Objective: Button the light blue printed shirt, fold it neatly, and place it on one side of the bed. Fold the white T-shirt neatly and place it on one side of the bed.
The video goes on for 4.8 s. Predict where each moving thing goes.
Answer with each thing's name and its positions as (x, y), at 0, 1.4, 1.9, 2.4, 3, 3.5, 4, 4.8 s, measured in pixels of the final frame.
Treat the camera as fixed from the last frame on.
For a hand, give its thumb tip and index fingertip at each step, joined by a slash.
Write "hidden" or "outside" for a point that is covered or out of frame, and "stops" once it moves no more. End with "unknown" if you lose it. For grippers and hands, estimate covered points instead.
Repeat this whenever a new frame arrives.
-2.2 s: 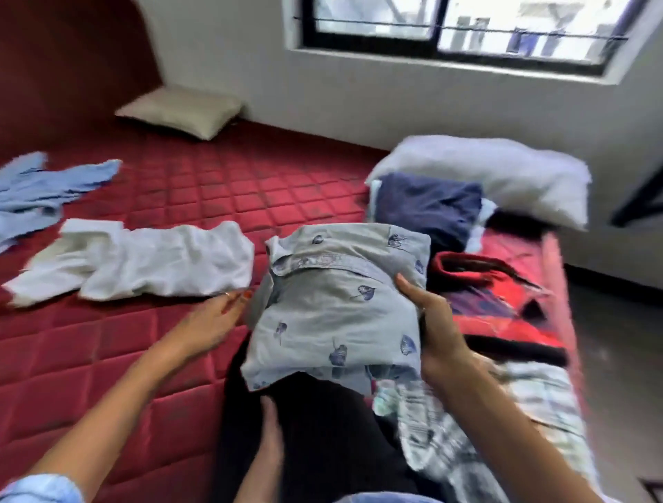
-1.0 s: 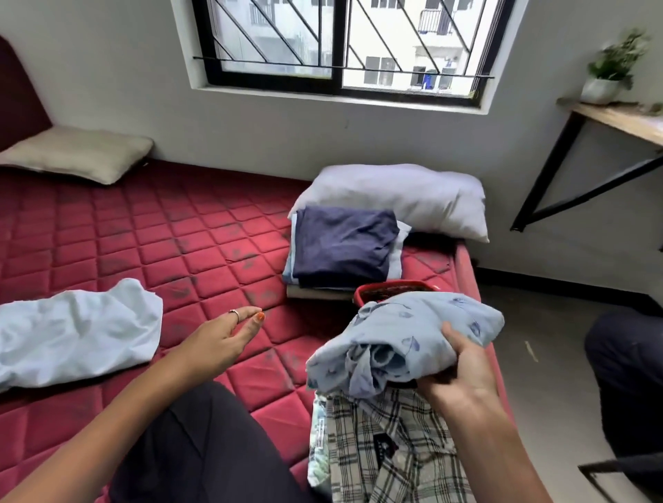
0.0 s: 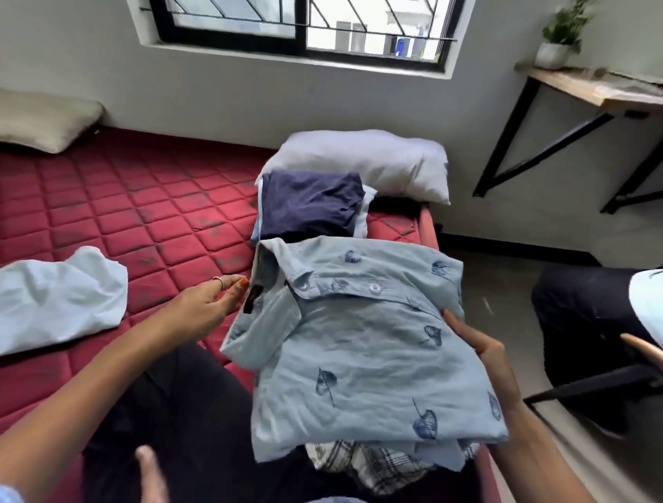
light blue leaf-print shirt: (368, 347) (344, 350) hidden hidden hidden hidden hidden hidden
white T-shirt with chest graphic: (54, 301) (54, 301) (17, 316) outside outside outside outside outside
left hand: (248, 282)/(256, 283) (58, 360)/(51, 352) outside outside outside unknown
right hand: (439, 315)/(411, 311) (105, 371)/(98, 329) (83, 325)/(115, 308) outside unknown

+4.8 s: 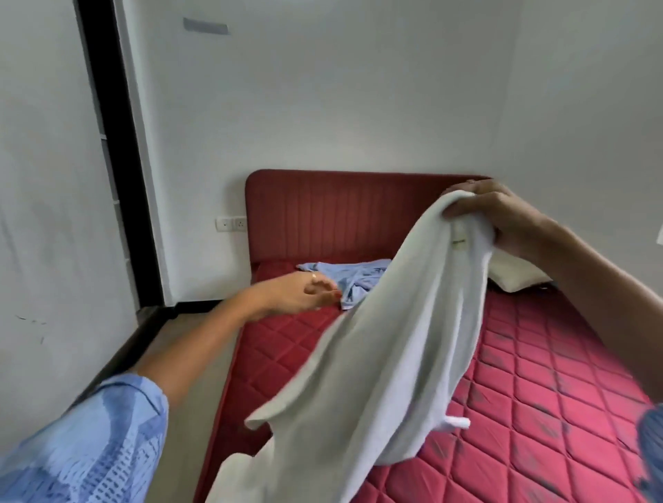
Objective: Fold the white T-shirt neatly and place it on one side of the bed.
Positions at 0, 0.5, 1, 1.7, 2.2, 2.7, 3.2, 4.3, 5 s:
white T-shirt with chest graphic: (383, 368) (398, 393) (402, 419) (340, 292) (344, 247) (357, 254) (352, 268) (377, 422) (354, 447)
left hand: (354, 291)/(342, 295) (393, 277)/(405, 302) (211, 464)/(228, 439) (154, 142)/(129, 121) (151, 44)/(108, 27) (112, 50)/(103, 54) (199, 159)/(190, 151) (220, 476)/(225, 486) outside
right hand: (444, 217)/(439, 217) (396, 280)/(421, 288) (478, 301)/(505, 314) (542, 190)/(535, 185) (538, 109)/(548, 102) (611, 50)/(610, 58) (490, 179)/(485, 177) (582, 502)/(569, 500) (363, 419)/(365, 422)

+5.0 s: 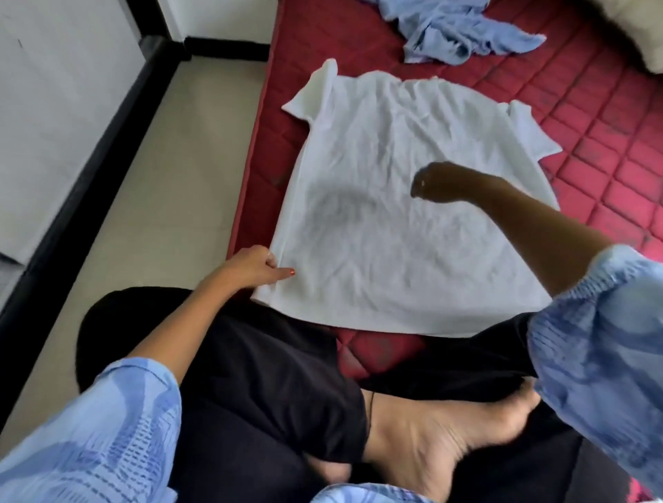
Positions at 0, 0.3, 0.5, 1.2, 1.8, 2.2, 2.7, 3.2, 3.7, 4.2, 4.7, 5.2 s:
white T-shirt with chest graphic: (409, 213) (386, 195) (366, 206) (349, 181) (437, 197) (445, 228) (441, 212) (440, 210) (440, 212) (452, 222) (461, 220) (446, 215)
left hand: (296, 269)/(274, 281) (292, 262)/(275, 265) (294, 262)/(279, 265) (298, 229)/(296, 242) (424, 294)/(425, 280) (445, 251)/(436, 257) (400, 155)/(392, 166) (400, 152)/(388, 164) (402, 160)/(390, 166) (408, 227)/(396, 212) (373, 231)/(367, 243) (363, 271)/(364, 270)
right hand: (418, 188)/(417, 193) (307, 137)/(307, 136) (291, 133)/(290, 117) (314, 85)/(317, 81) (462, 121)/(461, 118) (468, 129)/(462, 137) (447, 107)/(448, 110) (478, 133)/(482, 122) (477, 149)/(483, 143) (543, 293)/(586, 287) (584, 277)/(595, 279) (611, 279)/(635, 286)

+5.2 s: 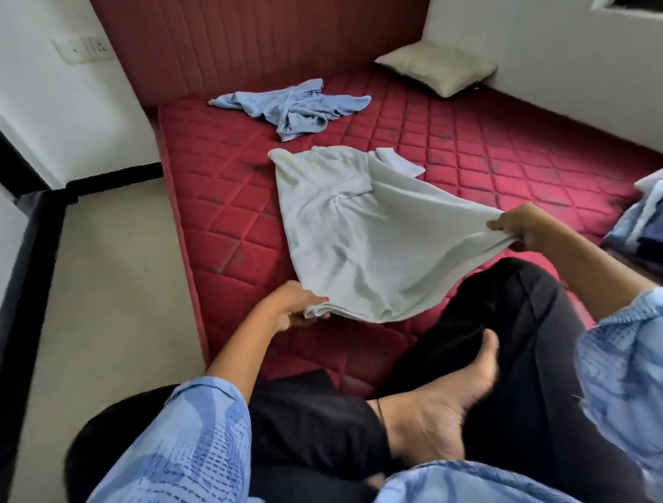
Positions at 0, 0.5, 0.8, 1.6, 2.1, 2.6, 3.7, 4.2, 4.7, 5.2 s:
white T-shirt with chest graphic: (368, 233) (373, 257) (376, 247) (355, 251) (338, 244) (325, 263) (361, 283) (356, 255) (335, 253) (340, 257)
left hand: (329, 302)/(330, 301) (297, 346)/(282, 347) (416, 238)/(409, 272) (416, 254)/(420, 262) (380, 275)/(387, 278) (337, 337)/(335, 338) (323, 350)/(300, 308) (283, 254)/(305, 251) (301, 299)/(292, 317) (310, 322)/(311, 330)
right hand: (487, 229)/(500, 227) (480, 284)/(487, 275) (421, 280)/(421, 276) (407, 174)/(400, 179) (335, 133)/(343, 138) (291, 238)/(290, 222) (437, 335)/(437, 314) (415, 209)/(405, 225) (391, 271)/(401, 276) (400, 297)/(416, 299)

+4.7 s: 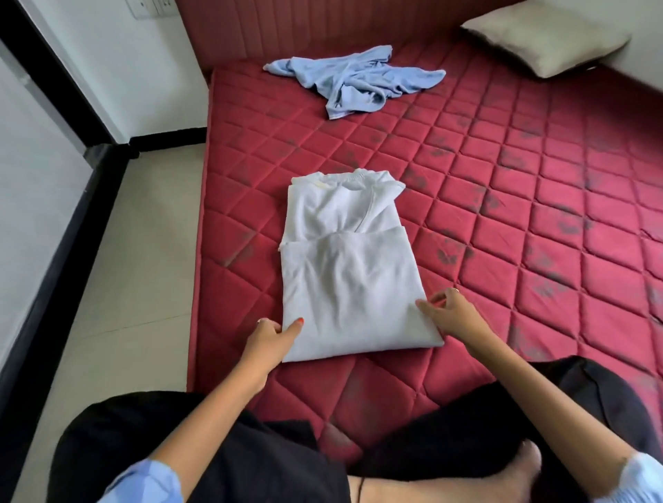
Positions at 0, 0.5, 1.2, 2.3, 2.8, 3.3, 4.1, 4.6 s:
white T-shirt with chest graphic: (352, 270) (356, 278) (392, 361) (346, 279) (357, 269) (447, 269) outside outside
left hand: (300, 320)/(287, 336) (304, 351)/(304, 359) (288, 398)/(283, 392) (314, 321)/(283, 303) (326, 285)/(307, 267) (333, 216)/(330, 218) (616, 345)/(595, 354) outside
right hand: (417, 302)/(429, 310) (421, 339)/(440, 347) (535, 427)/(531, 414) (396, 262)/(408, 235) (348, 329)/(340, 293) (497, 219)/(484, 234) outside outside

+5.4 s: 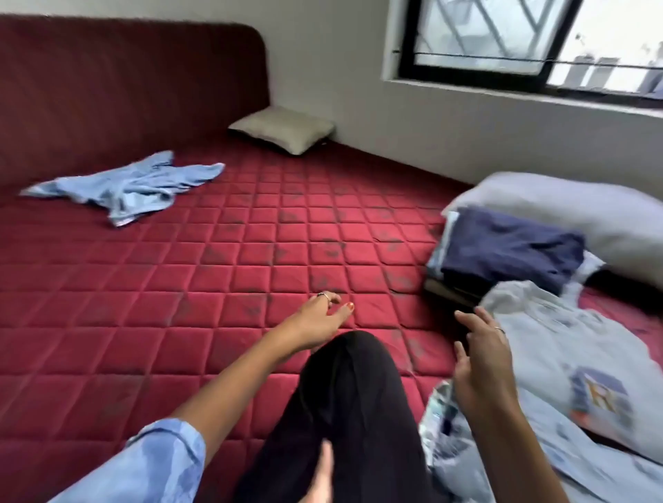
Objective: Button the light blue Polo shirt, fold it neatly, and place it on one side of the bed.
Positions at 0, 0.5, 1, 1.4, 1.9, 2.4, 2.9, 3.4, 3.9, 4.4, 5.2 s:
light blue polo shirt: (133, 187) (133, 187) (133, 187) (133, 187) (116, 181) (136, 245) (175, 249) (172, 140) (82, 28) outside (184, 337)
left hand: (350, 304)/(343, 301) (174, 260)/(163, 254) (98, 282)/(85, 278) (96, 288)/(85, 284) (97, 285)/(89, 280) (190, 271)/(186, 257) (220, 238)/(231, 233) outside unknown
right hand: (453, 317)/(460, 303) (217, 248)/(216, 244) (164, 231)/(165, 226) (129, 225)/(133, 207) (136, 226)/(130, 219) (185, 313)/(164, 324) (272, 269)/(268, 283) (200, 25)/(192, 6) outside unknown

